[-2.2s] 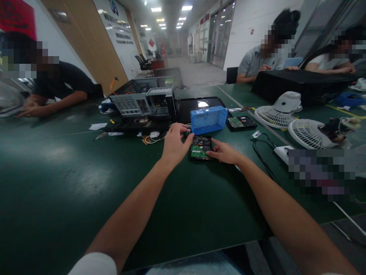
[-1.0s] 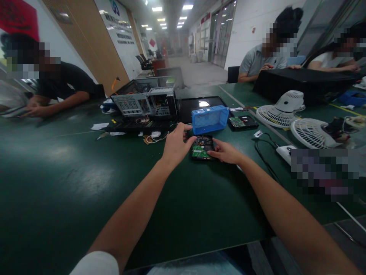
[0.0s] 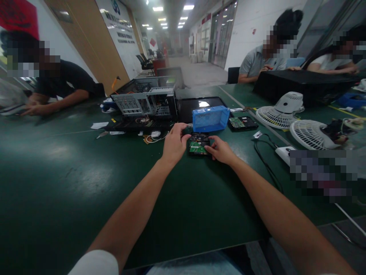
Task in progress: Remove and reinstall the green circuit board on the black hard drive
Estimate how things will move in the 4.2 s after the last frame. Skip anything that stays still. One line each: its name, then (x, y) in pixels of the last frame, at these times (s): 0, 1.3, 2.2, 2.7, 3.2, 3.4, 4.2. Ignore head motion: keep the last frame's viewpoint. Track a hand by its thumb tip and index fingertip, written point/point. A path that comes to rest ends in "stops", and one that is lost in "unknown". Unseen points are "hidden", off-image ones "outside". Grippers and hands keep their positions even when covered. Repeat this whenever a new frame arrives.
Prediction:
small dark green screwdriver: (186, 131) (185, 131) (224, 140) (226, 142) (222, 143) stops
left hand: (188, 135)/(188, 126) (190, 134)/(188, 125) (152, 150)/(152, 152) (151, 154)/(151, 154) (165, 148)/(166, 150) (187, 150)/(187, 153) (194, 153)/(194, 155)
right hand: (206, 146)/(208, 137) (203, 150)/(204, 146) (220, 139)/(221, 132) (229, 140)/(225, 133) (225, 135)/(223, 131) (226, 139)/(223, 132) (225, 140)/(220, 135)

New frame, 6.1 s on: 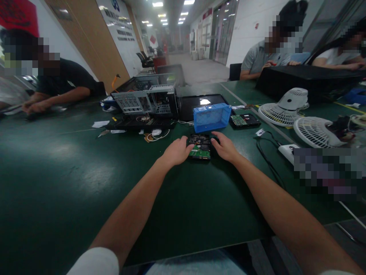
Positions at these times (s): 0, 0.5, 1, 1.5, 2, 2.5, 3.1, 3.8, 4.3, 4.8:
small dark green screwdriver: (213, 137) (206, 135) (197, 133) (187, 131) (187, 131) (187, 131) (188, 132) (186, 134) (182, 135) (181, 134)
left hand: (193, 145)/(189, 141) (182, 136)/(187, 127) unknown
right hand: (212, 139)/(211, 132) (208, 139)/(206, 132) (205, 147)/(208, 135) (205, 147)/(209, 135) (205, 147)/(208, 135) (205, 147)/(206, 135) (200, 153)/(196, 148) (207, 167)/(201, 149) (203, 167)/(199, 150) (202, 166)/(199, 149)

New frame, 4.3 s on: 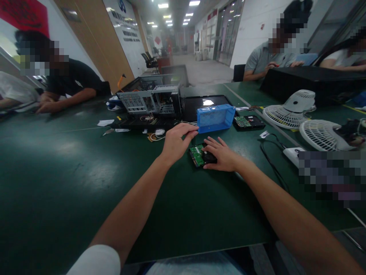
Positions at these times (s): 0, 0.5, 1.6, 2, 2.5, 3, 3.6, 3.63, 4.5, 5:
left hand: (196, 132)/(200, 129) (192, 130)/(196, 126) (198, 134)/(192, 131) (194, 132)/(191, 129) (195, 132)/(194, 130) (198, 134)/(198, 127) (194, 131)/(198, 126) (194, 131)/(198, 126) (196, 133)/(195, 128) (197, 133)/(197, 130)

